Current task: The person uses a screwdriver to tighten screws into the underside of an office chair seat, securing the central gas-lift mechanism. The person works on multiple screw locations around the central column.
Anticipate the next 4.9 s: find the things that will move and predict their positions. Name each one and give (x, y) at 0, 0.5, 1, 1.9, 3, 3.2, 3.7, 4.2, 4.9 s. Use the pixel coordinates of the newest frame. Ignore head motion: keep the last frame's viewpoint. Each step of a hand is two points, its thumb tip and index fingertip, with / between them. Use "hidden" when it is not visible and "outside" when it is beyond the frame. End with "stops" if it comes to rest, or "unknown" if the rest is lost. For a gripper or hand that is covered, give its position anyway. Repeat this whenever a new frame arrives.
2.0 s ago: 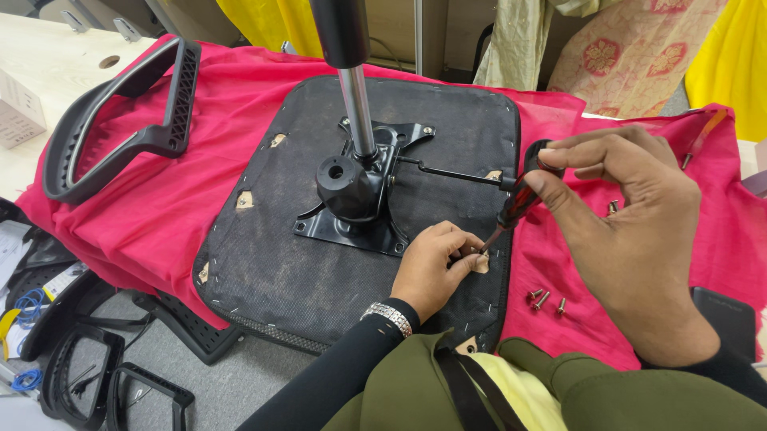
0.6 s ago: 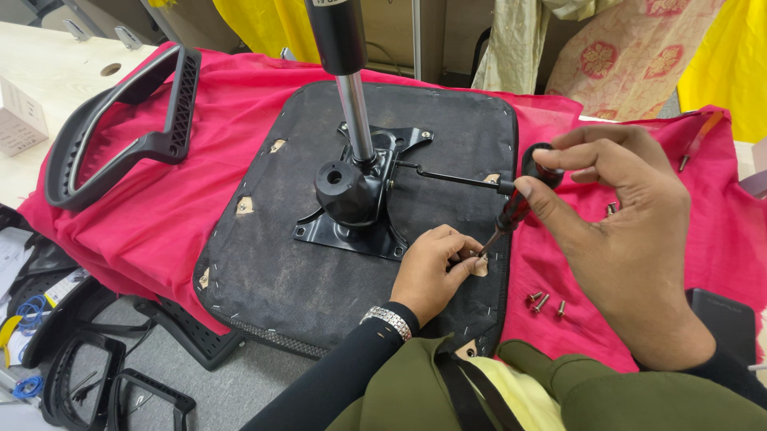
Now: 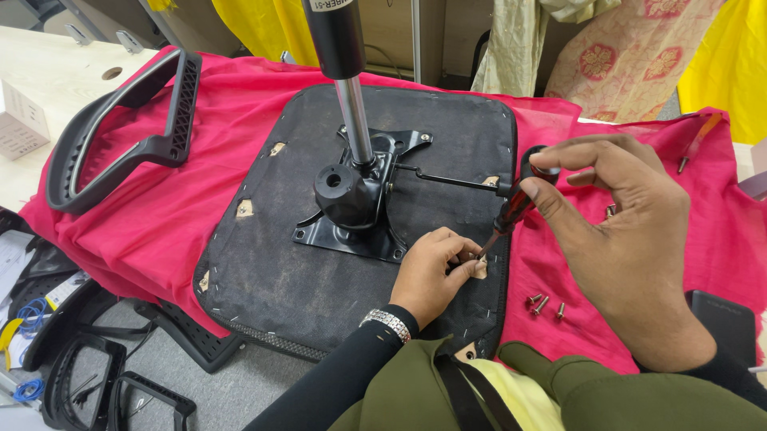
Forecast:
right hand: (527, 180)/(536, 155) (528, 176)/(537, 152) (531, 179)/(546, 155) (529, 188)/(544, 161) (529, 186)/(543, 162) (546, 183)/(547, 159) (550, 184)/(541, 158) (540, 179)/(539, 154) (528, 190)/(549, 165)

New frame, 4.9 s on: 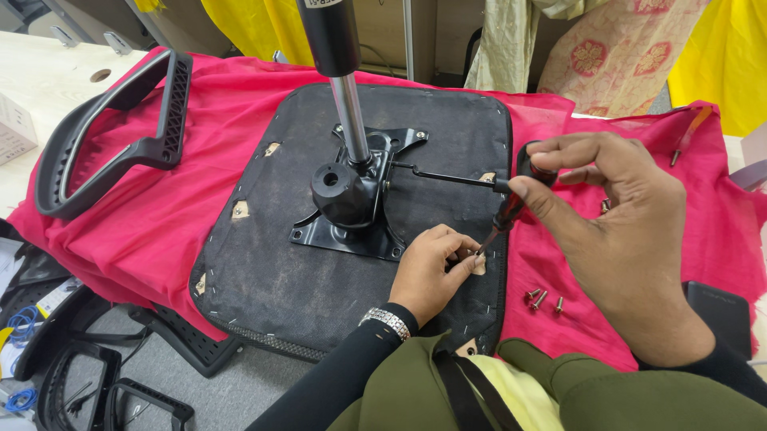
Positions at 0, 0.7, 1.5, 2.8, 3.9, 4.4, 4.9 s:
right hand: (525, 185)/(544, 160) (531, 176)/(528, 149) (517, 184)/(536, 153) (537, 178)/(538, 147) (542, 180)/(538, 148) (537, 179)/(542, 148) (533, 182)/(544, 150)

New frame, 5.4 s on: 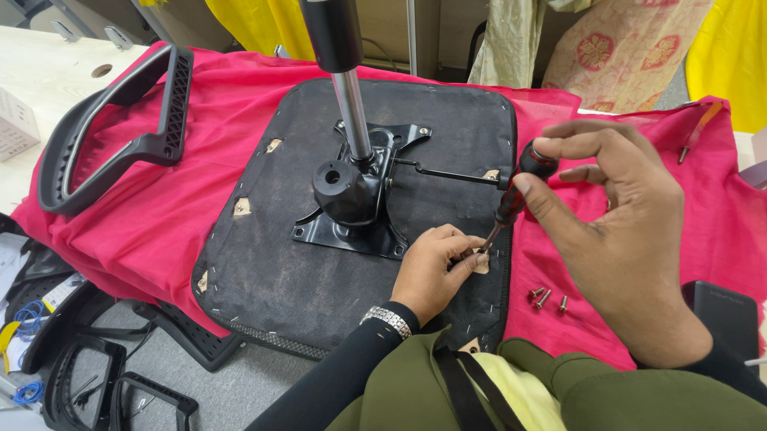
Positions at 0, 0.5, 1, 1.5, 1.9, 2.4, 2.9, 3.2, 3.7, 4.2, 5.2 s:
right hand: (527, 182)/(546, 151) (521, 185)/(537, 149) (537, 177)/(532, 144) (562, 179)/(538, 139) (526, 175)/(537, 151) (530, 175)/(544, 153) (526, 180)/(538, 150) (548, 173)/(540, 150) (551, 171)/(543, 148) (543, 174)/(547, 144) (539, 173)/(543, 141)

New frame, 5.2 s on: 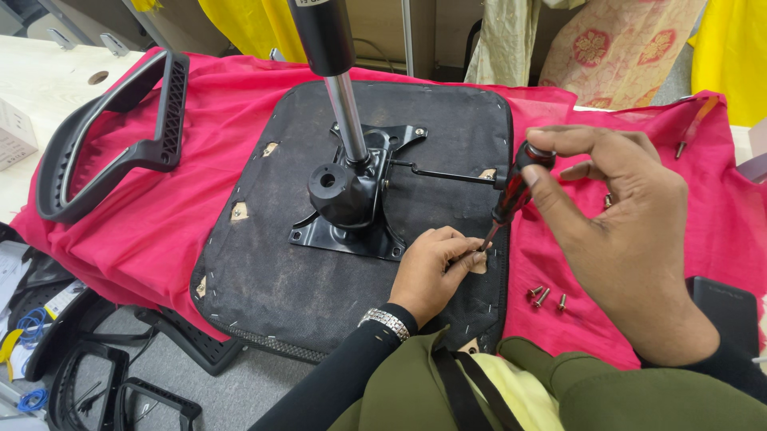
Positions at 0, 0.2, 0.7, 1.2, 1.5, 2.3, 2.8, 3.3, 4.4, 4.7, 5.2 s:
right hand: (534, 170)/(538, 138) (523, 171)/(541, 144) (534, 174)/(535, 144) (548, 167)/(544, 143) (524, 168)/(539, 142) (542, 170)/(544, 137) (542, 166)/(540, 140) (543, 163)/(548, 137) (531, 174)/(549, 148) (550, 174)/(558, 145) (544, 174)/(551, 142)

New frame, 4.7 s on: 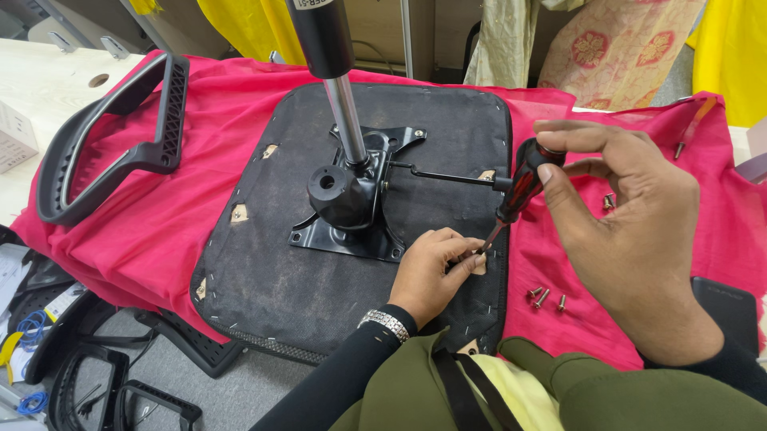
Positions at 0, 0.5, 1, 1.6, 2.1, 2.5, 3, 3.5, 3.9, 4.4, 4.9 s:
right hand: (548, 174)/(555, 144) (541, 173)/(547, 141) (538, 172)/(545, 142) (523, 174)/(544, 147) (525, 172)/(543, 147) (532, 175)/(551, 142) (541, 159)/(554, 134) (534, 158)/(558, 137) (525, 166)/(554, 140) (522, 165)/(540, 139) (556, 167)/(560, 135)

